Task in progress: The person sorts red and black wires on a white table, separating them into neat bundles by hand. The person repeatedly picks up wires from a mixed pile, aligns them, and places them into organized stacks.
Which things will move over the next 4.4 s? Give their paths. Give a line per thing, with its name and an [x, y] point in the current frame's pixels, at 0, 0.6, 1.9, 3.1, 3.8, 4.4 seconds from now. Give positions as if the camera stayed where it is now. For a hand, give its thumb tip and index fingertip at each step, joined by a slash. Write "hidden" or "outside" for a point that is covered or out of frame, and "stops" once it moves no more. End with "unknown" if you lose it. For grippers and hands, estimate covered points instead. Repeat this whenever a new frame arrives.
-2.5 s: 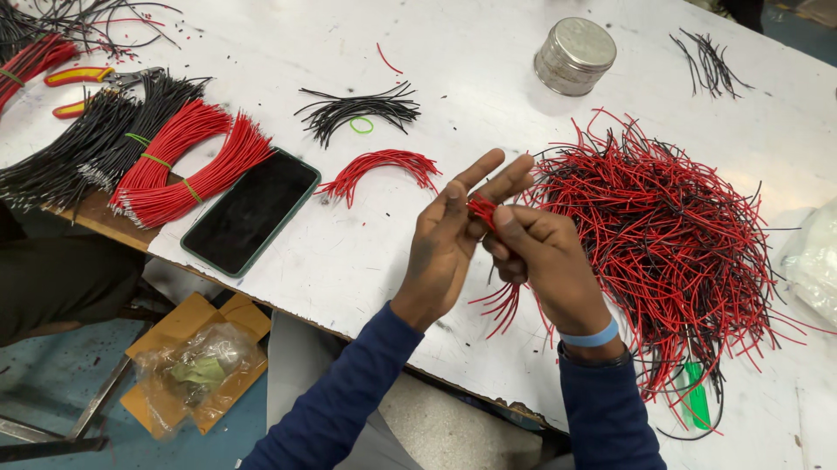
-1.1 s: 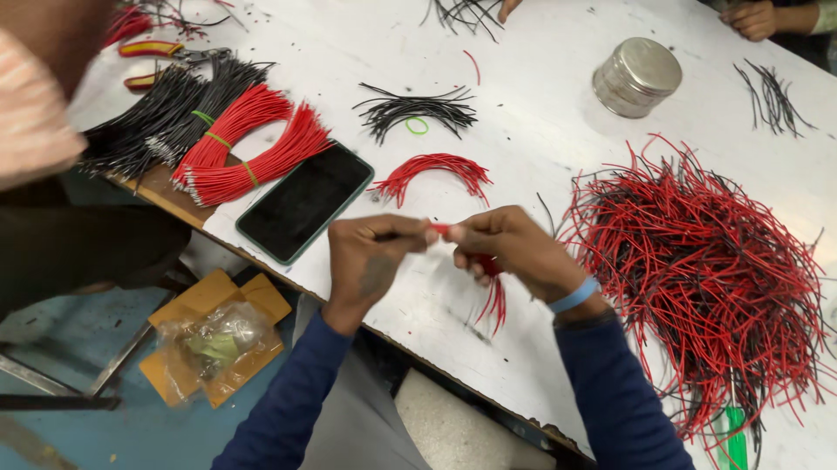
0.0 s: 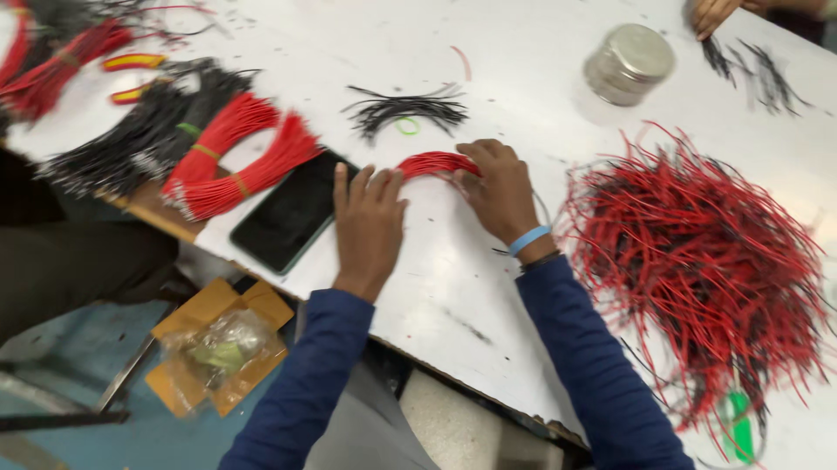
small bunch of black wires: hidden [530, 224] [549, 256] [551, 230] [612, 214] [545, 243]
left hand: [407, 201]/[399, 170] [487, 231]/[484, 212] [562, 233]/[568, 236] [558, 218]/[569, 217] [631, 228]/[635, 218] [565, 230]/[575, 222]
right hand: [456, 175]/[459, 151] [532, 222]/[550, 226] [564, 254]/[562, 243] [825, 200]/[809, 195] [679, 191]/[685, 169] [657, 219]/[661, 203]

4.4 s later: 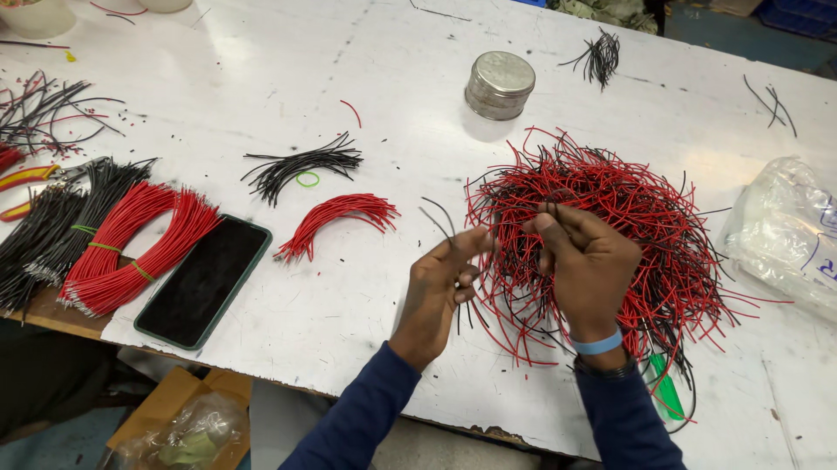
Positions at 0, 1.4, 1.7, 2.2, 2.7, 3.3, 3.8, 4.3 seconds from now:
small bunch of black wires: [456, 261] [393, 280] [435, 283] [435, 292] [436, 293] [435, 280] [425, 284] [410, 292]
left hand: [466, 246]/[481, 236] [409, 253]/[433, 263] [419, 257]/[450, 252] [426, 260]/[457, 253] [438, 272]/[468, 264] [422, 259]/[450, 273] [369, 269]/[367, 254] [368, 272]/[360, 255]
right hand: [544, 218]/[544, 203] [583, 241]/[578, 234] [480, 289]/[484, 276] [494, 257]/[491, 242] [475, 260]/[483, 245] [444, 304]/[446, 287] [444, 301]/[434, 290] [412, 298]/[406, 279]

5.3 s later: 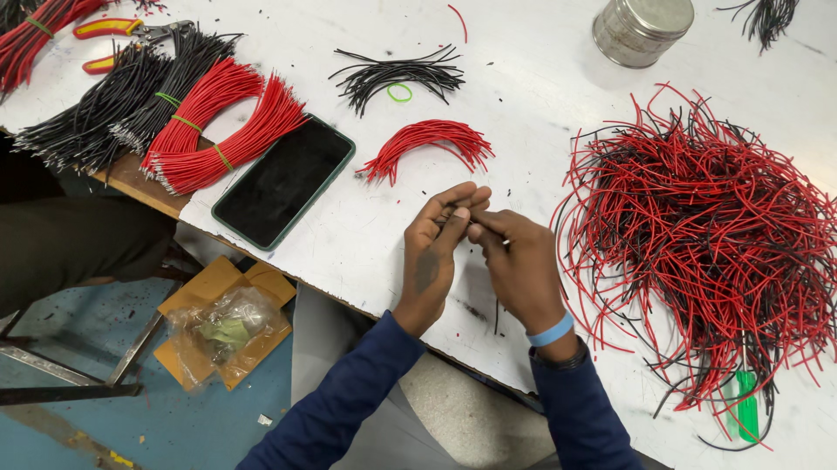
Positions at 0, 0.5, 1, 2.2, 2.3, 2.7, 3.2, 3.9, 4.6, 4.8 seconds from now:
small bunch of black wires: [489, 242] [500, 256] [475, 227] hidden hidden hidden hidden hidden hidden hidden
few red wires: hidden hidden hidden hidden hidden hidden hidden hidden [537, 223] [530, 242]
left hand: [462, 208]/[475, 185] [464, 228]/[470, 195] [452, 215]/[448, 186] [372, 96]/[368, 67] [375, 178]/[373, 159] [413, 238]/[406, 232] [418, 229]/[412, 227] [420, 229]/[418, 227] [535, 216]/[537, 205] [522, 218]/[488, 169]
right hand: [478, 228]/[469, 213] [476, 236]/[469, 248] [470, 237]/[456, 233] [488, 107]/[481, 82] [510, 185]/[508, 164] [776, 255]/[767, 229] [668, 213]/[665, 180] [596, 196]/[596, 191] [542, 246]/[543, 225] [535, 262]/[530, 241]

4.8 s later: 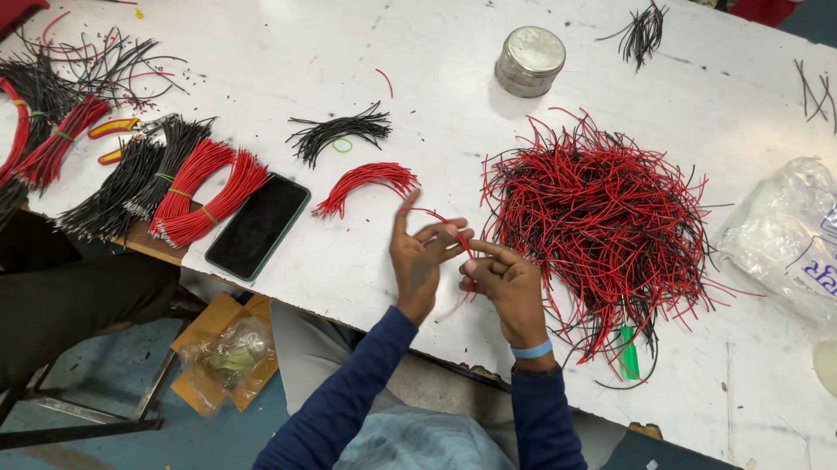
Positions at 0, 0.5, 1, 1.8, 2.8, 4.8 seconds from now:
few red wires: [467, 248] [468, 260] [463, 261] [451, 261] [454, 261] hidden
left hand: [454, 230]/[426, 193] [446, 232]/[432, 206] [453, 247]/[463, 241] [442, 236]/[439, 221] [444, 239]/[445, 222] [469, 214]/[484, 202]
right hand: [474, 264]/[471, 247] [470, 276]/[466, 267] [473, 278]/[468, 271] [449, 275]/[446, 272] [451, 270]/[440, 265] unknown

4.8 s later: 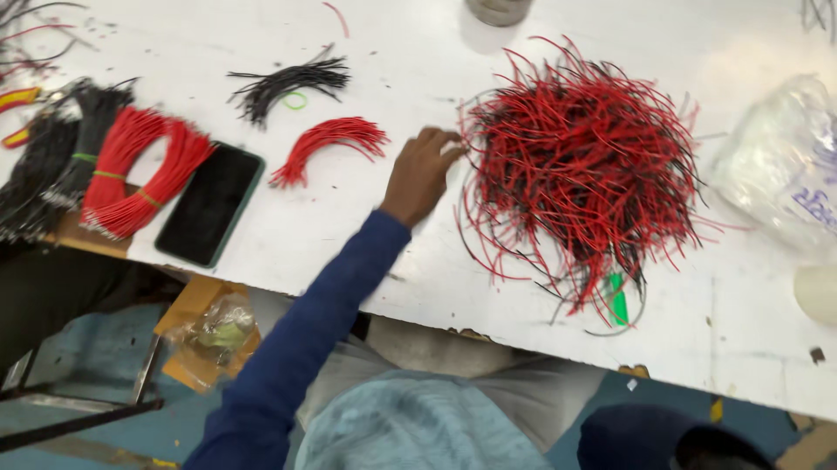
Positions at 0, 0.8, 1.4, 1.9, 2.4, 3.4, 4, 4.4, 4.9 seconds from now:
few red wires: [468, 146] [458, 134] [412, 168] [417, 175] [426, 170] [327, 126] [338, 131] hidden hidden
single black wire: hidden hidden [446, 188] [448, 211] [448, 191] hidden hidden [452, 195] [454, 207]
left hand: [444, 164]/[459, 149] [444, 144]/[438, 146] [393, 188]/[389, 186] [398, 191]/[396, 191] [410, 196]/[407, 197] [315, 131]/[304, 122] [332, 146]/[314, 143] [380, 174]/[374, 159] [426, 204]/[422, 200]

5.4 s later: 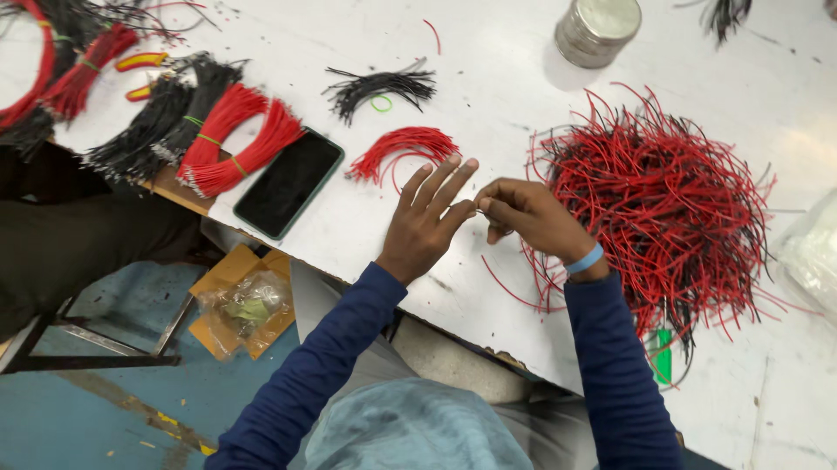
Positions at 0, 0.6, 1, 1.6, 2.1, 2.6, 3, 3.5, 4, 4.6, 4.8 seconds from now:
single black wire: [479, 211] [398, 69] hidden hidden hidden hidden hidden hidden hidden hidden hidden
black wire strand: hidden hidden hidden hidden hidden hidden hidden hidden [727, 135] [603, 167] [602, 164]
left hand: [469, 210]/[469, 201] [373, 87]/[370, 90] [377, 101]/[368, 90] [542, 180]/[544, 160] [530, 177]/[540, 161] [538, 172]/[536, 170] [555, 204]/[547, 181] [494, 233]/[494, 224] [562, 215]/[563, 203] [596, 192]/[596, 153] [590, 193]/[599, 151]
right hand: [483, 203]/[476, 210] [427, 65]/[426, 58] [462, 80]/[461, 66] [641, 200]/[642, 190] [634, 285]/[639, 273] [615, 294]/[619, 283] [670, 207]/[657, 191] [614, 189]/[613, 174] [715, 156]/[714, 126] [606, 180]/[599, 156] [617, 170]/[603, 155]

